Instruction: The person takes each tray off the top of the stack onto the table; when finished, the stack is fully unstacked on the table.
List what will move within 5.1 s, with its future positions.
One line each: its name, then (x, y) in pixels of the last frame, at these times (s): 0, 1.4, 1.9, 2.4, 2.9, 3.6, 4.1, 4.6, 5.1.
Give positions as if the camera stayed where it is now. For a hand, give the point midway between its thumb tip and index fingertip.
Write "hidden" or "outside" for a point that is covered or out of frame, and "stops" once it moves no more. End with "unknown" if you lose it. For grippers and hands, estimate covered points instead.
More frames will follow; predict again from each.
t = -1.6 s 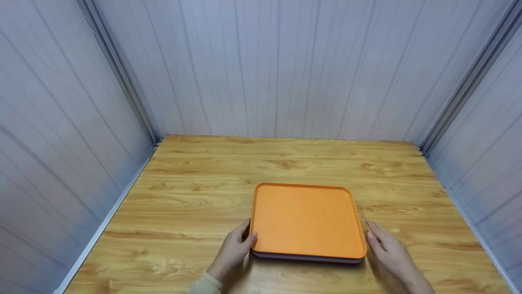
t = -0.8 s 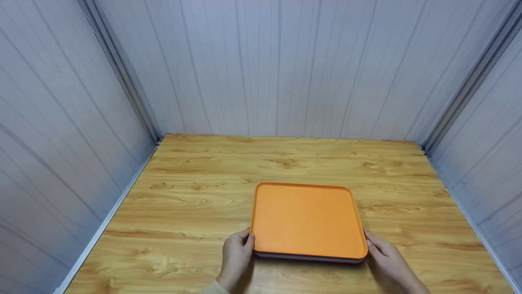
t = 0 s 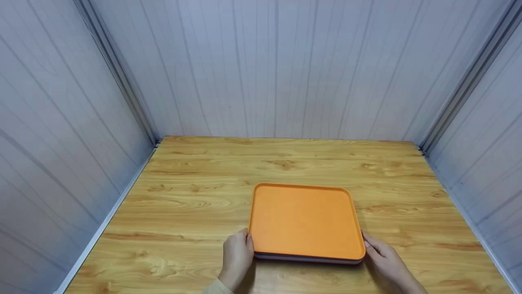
orange plastic tray: (306, 220) (290, 217) (285, 214) (280, 206) (270, 195) (262, 189) (254, 183) (250, 175) (251, 170)
left hand: (247, 238) (232, 223) (227, 220) (223, 216) (214, 209) (207, 206) (202, 201) (198, 194) (199, 188)

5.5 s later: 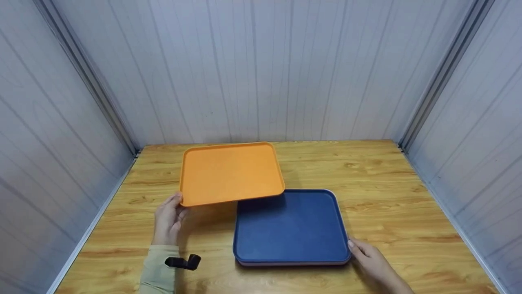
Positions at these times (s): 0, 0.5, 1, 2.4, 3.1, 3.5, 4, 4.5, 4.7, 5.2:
orange plastic tray: (231, 173) (227, 170) (223, 171) (218, 172) (217, 175) stops
left hand: (179, 192) (177, 189) (174, 185) (174, 181) (170, 192) (167, 193) (165, 195) (167, 195) (176, 194) (201, 204)

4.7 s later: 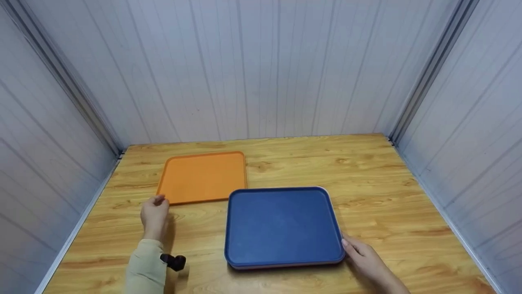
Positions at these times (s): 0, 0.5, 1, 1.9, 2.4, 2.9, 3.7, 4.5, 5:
dark blue plastic tray: (284, 226) (284, 226) (284, 226) (284, 226) (283, 225) (275, 224) (269, 226) (270, 218) (273, 203)
left hand: (163, 197) (189, 207) (215, 223) (227, 244) (224, 243) (214, 236) (207, 235) (206, 227) (212, 215)

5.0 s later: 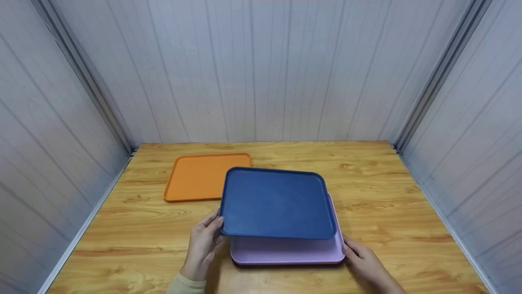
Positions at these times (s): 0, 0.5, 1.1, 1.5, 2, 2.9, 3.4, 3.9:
dark blue plastic tray: (277, 203) (281, 190) (282, 186) (285, 182) (287, 178) (294, 170) stops
left hand: (218, 211) (226, 202) (229, 198) (233, 194) (237, 188) (244, 178) (248, 173) (249, 171)

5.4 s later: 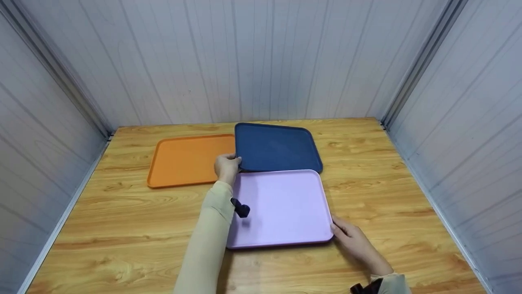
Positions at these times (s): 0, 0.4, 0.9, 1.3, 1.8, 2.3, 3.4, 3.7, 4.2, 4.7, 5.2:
left hand: (237, 155) (235, 158) (234, 161) (234, 165) (234, 166) (237, 163) (222, 189) (221, 208) (219, 219) stops

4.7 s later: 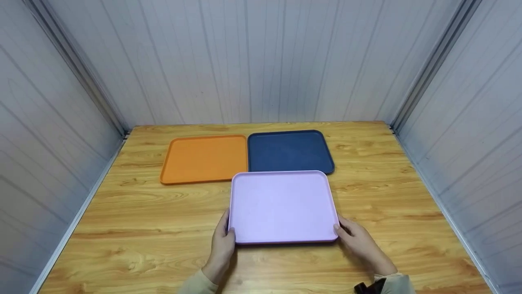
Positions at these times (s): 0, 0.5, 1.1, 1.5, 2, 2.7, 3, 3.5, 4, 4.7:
light purple plastic tray: (283, 206) (283, 206) (283, 206) (285, 205) (286, 205) (294, 203) (297, 203) (309, 194) (323, 187) (338, 182)
right hand: (331, 217) (329, 220) (331, 221) (333, 219) (337, 214) (345, 212) (348, 211) (362, 205) (376, 200) (390, 196)

